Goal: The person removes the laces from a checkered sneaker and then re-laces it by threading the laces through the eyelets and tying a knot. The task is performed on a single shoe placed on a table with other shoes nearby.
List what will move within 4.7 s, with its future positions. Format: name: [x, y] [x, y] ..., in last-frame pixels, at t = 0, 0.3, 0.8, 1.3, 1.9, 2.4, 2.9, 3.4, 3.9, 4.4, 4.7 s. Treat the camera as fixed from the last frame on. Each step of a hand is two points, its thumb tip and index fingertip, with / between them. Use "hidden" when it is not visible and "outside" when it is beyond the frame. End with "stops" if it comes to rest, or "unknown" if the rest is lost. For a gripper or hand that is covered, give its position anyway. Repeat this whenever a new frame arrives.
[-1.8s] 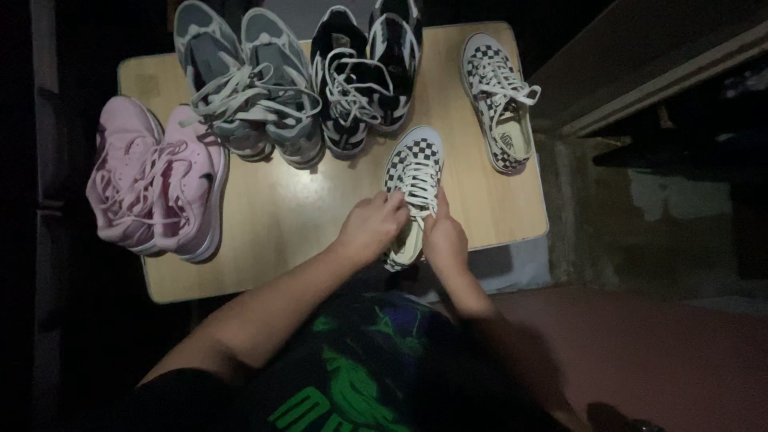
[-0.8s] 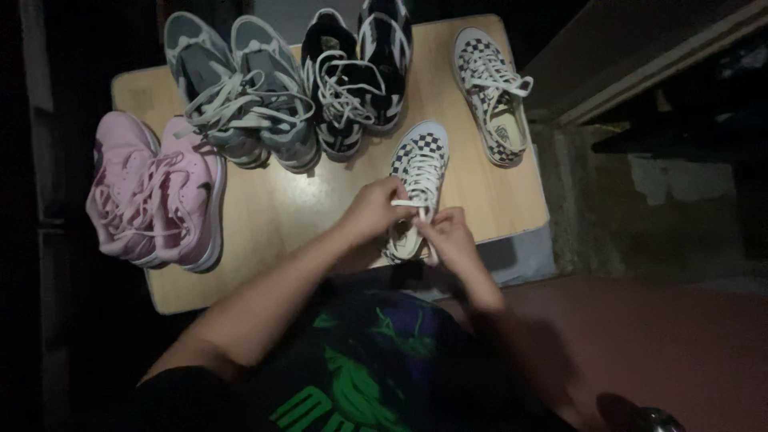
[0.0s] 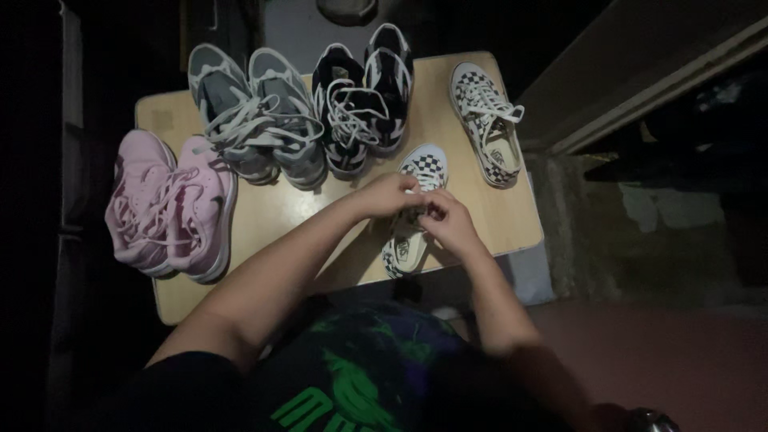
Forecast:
black-and-white checkered sneaker: [412, 218] [412, 218] [412, 218] [412, 218] [412, 218] [412, 218] [412, 218] [412, 218] [412, 218] [412, 218] [420, 200]
white shoelace of checkered sneaker: [422, 197] [421, 200] [419, 198] [426, 197] [423, 196] [416, 202] [421, 203] [424, 197] [425, 199] [420, 204] [461, 109]
left hand: [426, 201]/[413, 201] [420, 197]/[408, 197] [421, 192]/[414, 203] [420, 192]/[406, 205] [426, 181]/[426, 190] [416, 185]/[410, 178] [426, 209]/[421, 198] [421, 202]/[410, 205] [420, 196]/[415, 204] [391, 193]/[381, 191] [401, 243]/[388, 211]
right hand: [421, 218]/[422, 201] [417, 212]/[425, 203] [423, 208]/[431, 202] [495, 192]/[493, 205] [439, 197]/[436, 199] [418, 208]/[416, 212] [429, 206]/[431, 205] [427, 206]/[433, 197] [429, 208]/[438, 197] [461, 217]/[465, 211] [426, 241]/[442, 228]

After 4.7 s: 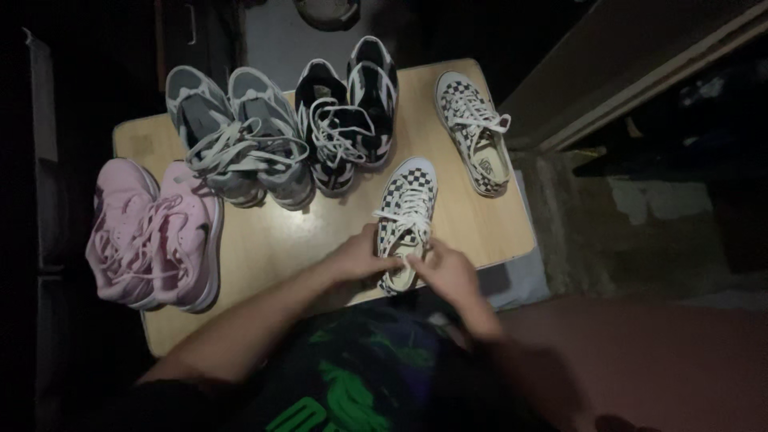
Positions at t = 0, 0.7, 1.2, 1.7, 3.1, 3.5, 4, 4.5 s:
black-and-white checkered sneaker: [406, 222] [437, 133] stops
black sneaker with white trim: [372, 102] [372, 102] [372, 102] [413, 124] [383, 252] stops
long white shoelace: hidden hidden hidden hidden [465, 210] [420, 229] [427, 173] [524, 206]
long white shoelace: hidden hidden hidden hidden [240, 351] [255, 332] [260, 345] [284, 330]
left hand: [391, 261]/[377, 228] [428, 165]/[416, 146] [429, 166]/[420, 147] [379, 175]/[375, 156] [217, 237]/[225, 236] [253, 246]/[212, 225] [281, 189]/[284, 181] [217, 173]/[215, 176]
right hand: [417, 257]/[432, 243] [499, 151]/[501, 154] [506, 143]/[523, 117] [405, 182]/[409, 162] [584, 189]/[569, 201] [520, 193]/[506, 198] [534, 168]/[522, 170] [622, 184]/[610, 177]

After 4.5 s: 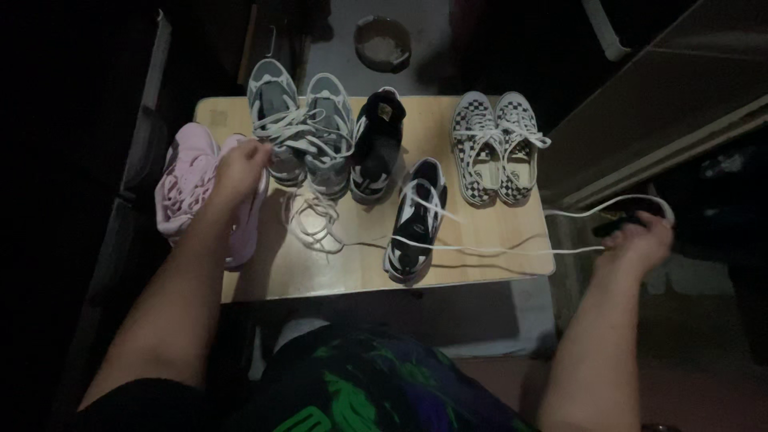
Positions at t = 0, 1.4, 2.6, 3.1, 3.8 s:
long white shoelace: [546, 230] [430, 220] [491, 188] [457, 233] [428, 214]
left hand: [272, 149]/[269, 154] [429, 214]/[429, 206] [352, 161]/[349, 173] [411, 206]/[422, 202] [417, 217]/[419, 212]
right hand: [645, 217]/[634, 210] [460, 215]/[463, 167] [653, 224]/[655, 208] [528, 204]/[544, 189] [453, 239]/[456, 198]

